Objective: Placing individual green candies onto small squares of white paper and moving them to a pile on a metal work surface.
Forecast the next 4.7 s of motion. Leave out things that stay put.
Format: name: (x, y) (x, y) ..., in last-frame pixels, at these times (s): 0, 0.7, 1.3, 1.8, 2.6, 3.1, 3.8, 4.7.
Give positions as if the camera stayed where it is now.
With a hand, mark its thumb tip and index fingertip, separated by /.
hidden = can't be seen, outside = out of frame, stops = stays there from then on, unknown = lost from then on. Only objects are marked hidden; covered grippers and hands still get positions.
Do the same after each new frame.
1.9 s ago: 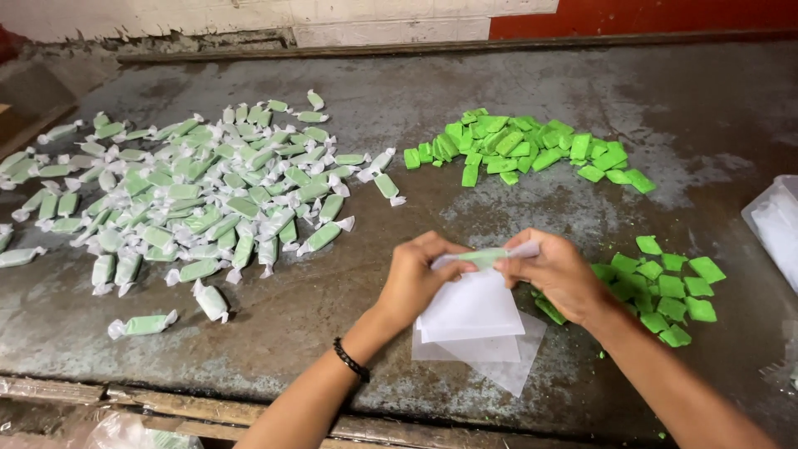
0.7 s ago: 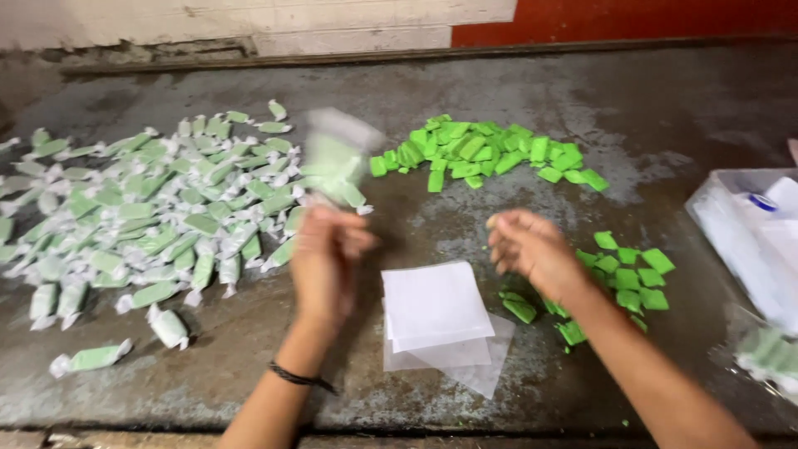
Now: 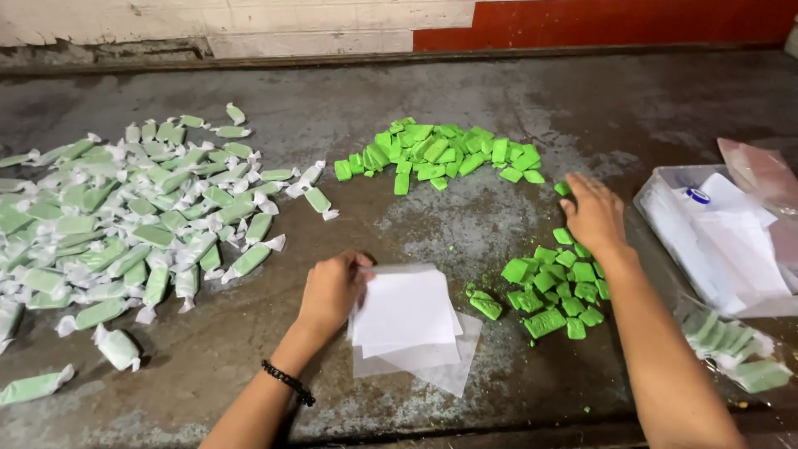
green rectangular candy: (564, 188) (562, 212) (504, 217) (420, 277) (416, 271) (419, 274) (420, 285) (424, 269)
white paper square: (401, 303) (390, 275) (393, 278) (410, 271) (414, 274) (415, 265) (414, 283) (421, 269)
left hand: (362, 275)/(367, 270) (373, 255)/(370, 252) (374, 252)/(375, 250) (412, 286)/(398, 239) (402, 272)/(392, 240) (410, 286)/(407, 284) (413, 282)/(409, 271) (399, 268)/(400, 293)
right hand: (564, 202)/(566, 177) (580, 202)/(573, 177) (504, 213)/(515, 200) (421, 275)/(431, 225) (425, 269)/(425, 255) (428, 276)/(420, 262) (426, 275)/(422, 267) (448, 255)/(463, 249)

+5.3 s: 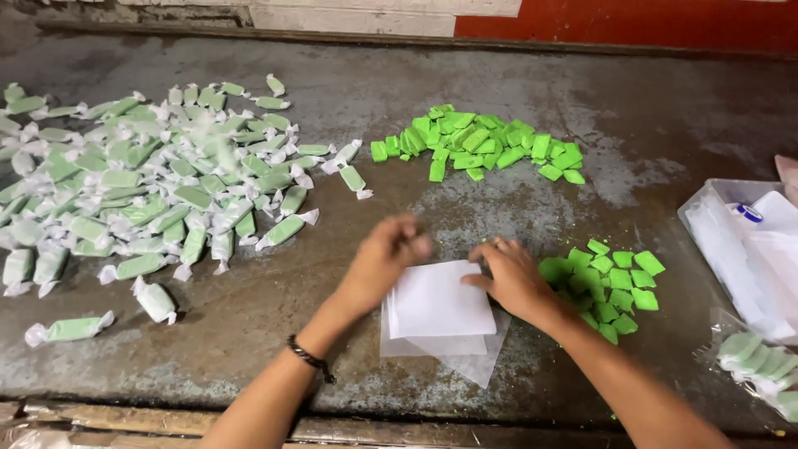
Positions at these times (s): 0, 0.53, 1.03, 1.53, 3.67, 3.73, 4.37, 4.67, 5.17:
white paper square: (439, 299) (439, 296) (437, 309) (452, 298) (448, 275) (477, 299) (446, 293) stops
left hand: (438, 242)/(422, 233) (416, 262)/(425, 251) (442, 263)/(431, 247) (423, 280)/(419, 269) (530, 353)/(533, 331) (499, 333)/(503, 307) (435, 291)/(413, 271) (438, 304)/(414, 268) (442, 304)/(419, 270)
right hand: (466, 282)/(473, 261) (475, 244)/(473, 249) (454, 298)/(461, 266) (479, 251)/(477, 249) (462, 281)/(458, 246) (461, 282)/(456, 246) (534, 184)/(542, 161) (563, 172)/(566, 174) (536, 160)/(559, 142)

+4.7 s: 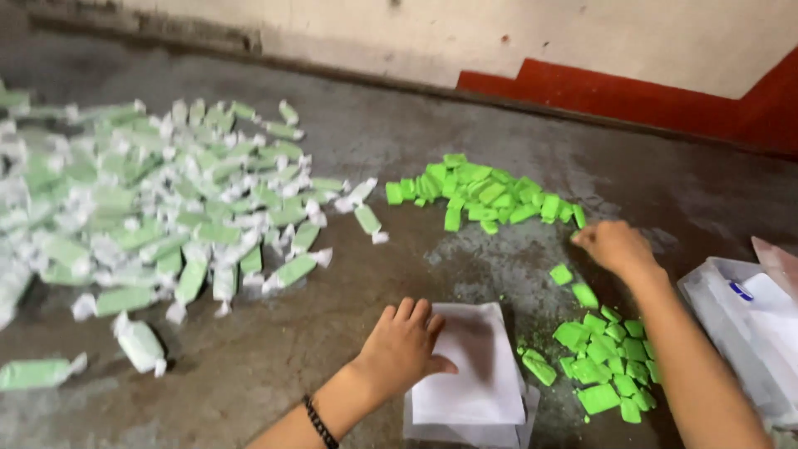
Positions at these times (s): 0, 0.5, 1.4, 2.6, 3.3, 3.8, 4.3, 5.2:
green rectangular candy: hidden hidden hidden (477, 344) (501, 347) (498, 343) (505, 348) (507, 353)
white paper square: (468, 359) (468, 359) (468, 359) (482, 344) (513, 353) (511, 347) (519, 351) (521, 347)
left hand: (456, 370)/(430, 326) (460, 370)/(434, 329) (460, 371)/(440, 324) (445, 302)/(451, 300) (501, 357)/(484, 300) (496, 349)/(479, 306) (506, 351)/(492, 306) (514, 373)/(509, 361)
right hand: (576, 236)/(576, 238) (545, 220)/(567, 205) (553, 240)/(545, 219) (493, 352)/(488, 339) (500, 358)/(503, 344) (514, 354)/(519, 349) (510, 356)/(511, 344) (505, 359)/(502, 354)

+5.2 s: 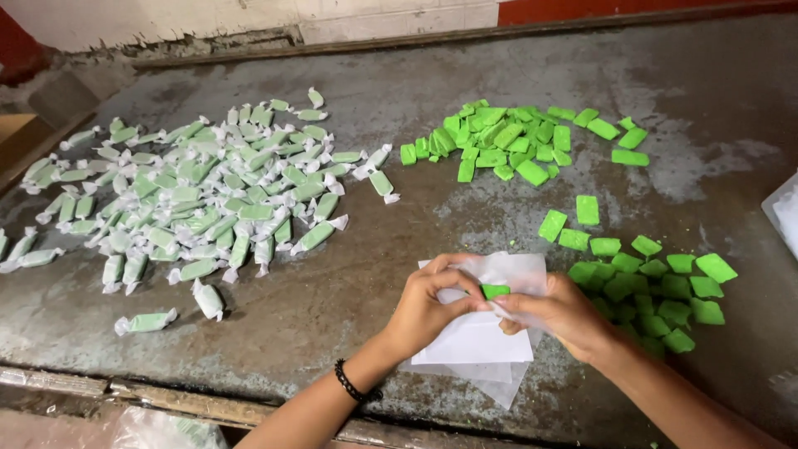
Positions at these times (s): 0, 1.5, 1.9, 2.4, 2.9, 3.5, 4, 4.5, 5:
green rectangular candy: (494, 292) (492, 283) (456, 228) hidden hidden hidden hidden hidden hidden
green rectangular candy: (552, 224) (552, 224) (552, 224) (552, 224) (552, 224) (547, 228) (497, 266) (526, 249) (496, 272)
broken green candy: (543, 308) (543, 308) (543, 308) (575, 303) (587, 297) (587, 297) hidden hidden hidden
white paper square: (496, 284) (492, 283) (457, 228) hidden hidden hidden hidden hidden hidden
white paper square: hidden (474, 312) (474, 312) (461, 277) (455, 259) (468, 268) (487, 266) (520, 249) (493, 269)
left hand: (491, 309)/(484, 298) (472, 283)/(478, 302) (423, 258)/(431, 236) (430, 263)/(423, 262) (424, 246)/(427, 257) (434, 257)/(445, 264) (457, 266)/(466, 267) (450, 277)/(424, 260) (484, 288)/(460, 229)
right hand: (498, 299)/(500, 295) (519, 277)/(537, 277) (541, 259)/(539, 254) (582, 317)/(575, 299) (607, 240)/(598, 225) (549, 246)/(537, 215) (516, 258)/(512, 254) (543, 240)/(542, 233) (508, 262)/(510, 251)

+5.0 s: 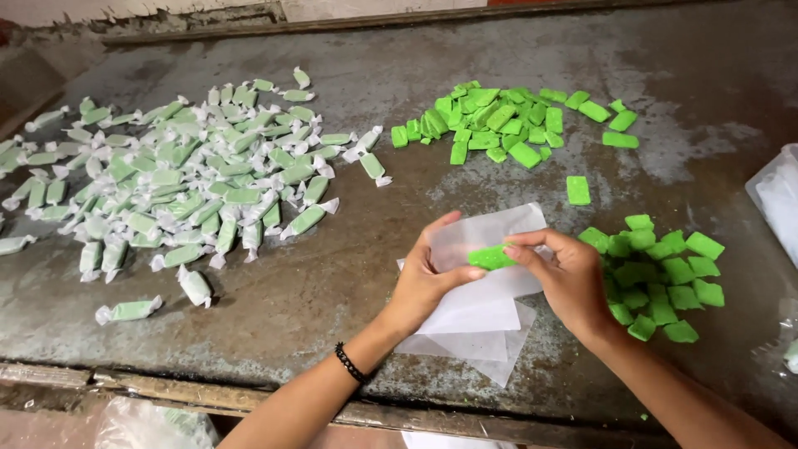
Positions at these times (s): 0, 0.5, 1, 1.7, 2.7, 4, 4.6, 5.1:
green rectangular candy: (493, 257) (487, 266) (501, 260) (486, 279) (498, 269) hidden hidden hidden
green rectangular candy: (577, 190) (577, 190) (577, 190) (577, 190) (577, 190) (479, 268) (480, 263) (485, 269)
white paper square: (490, 253) (491, 268) (504, 264) (487, 265) (499, 270) hidden hidden hidden
white paper square: hidden hidden hidden hidden (450, 286) (477, 259) (475, 258) (489, 272)
left hand: (481, 273)/(456, 214) (471, 267)/(460, 219) (433, 246)/(433, 204) (486, 272)/(463, 233) (478, 283)/(468, 294) (461, 255)/(457, 257) (466, 270)/(451, 219) (470, 272)/(467, 227)
right hand: (505, 246)/(507, 235) (503, 268)/(508, 259) (514, 265)/(520, 251) (497, 274)/(509, 212) (526, 268)/(540, 267) (506, 259)/(496, 253) (494, 278)/(505, 241) (501, 279)/(499, 258)

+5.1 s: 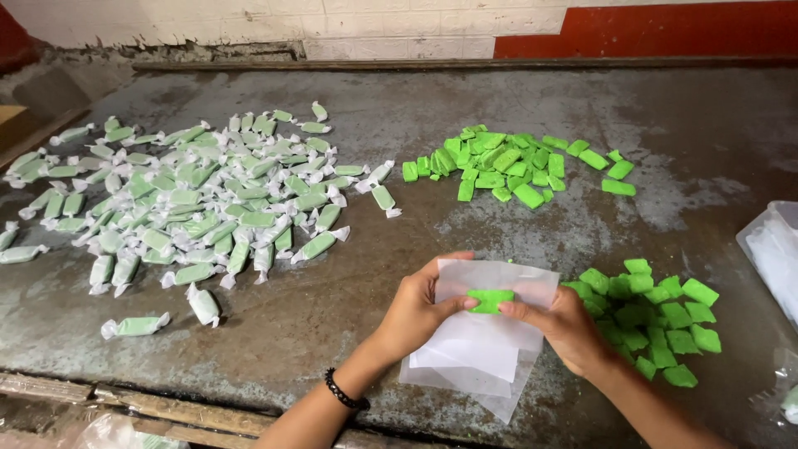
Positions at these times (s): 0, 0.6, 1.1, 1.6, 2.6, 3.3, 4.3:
green rectangular candy: (490, 301) (479, 312) (478, 309) (497, 308) (512, 329) hidden hidden
green rectangular candy: (529, 196) (529, 196) (529, 196) (529, 196) (529, 196) hidden (478, 291)
white paper square: (494, 303) (494, 305) (483, 296) (497, 308) (512, 329) hidden hidden
white paper square: (464, 355) (464, 355) (464, 355) (464, 355) (464, 355) (470, 316) (472, 304)
left hand: (476, 302)/(474, 259) (475, 297)/(463, 294) (468, 291)/(446, 245) (493, 331)/(494, 300) (504, 356)/(491, 344) (440, 286)/(437, 281) (463, 285)/(455, 264)
right hand: (505, 310)/(502, 291) (511, 297)/(498, 294) (495, 319)/(502, 266) (515, 305)/(511, 295) (521, 304)/(531, 296) (517, 212)/(524, 191) (491, 303)/(487, 263)

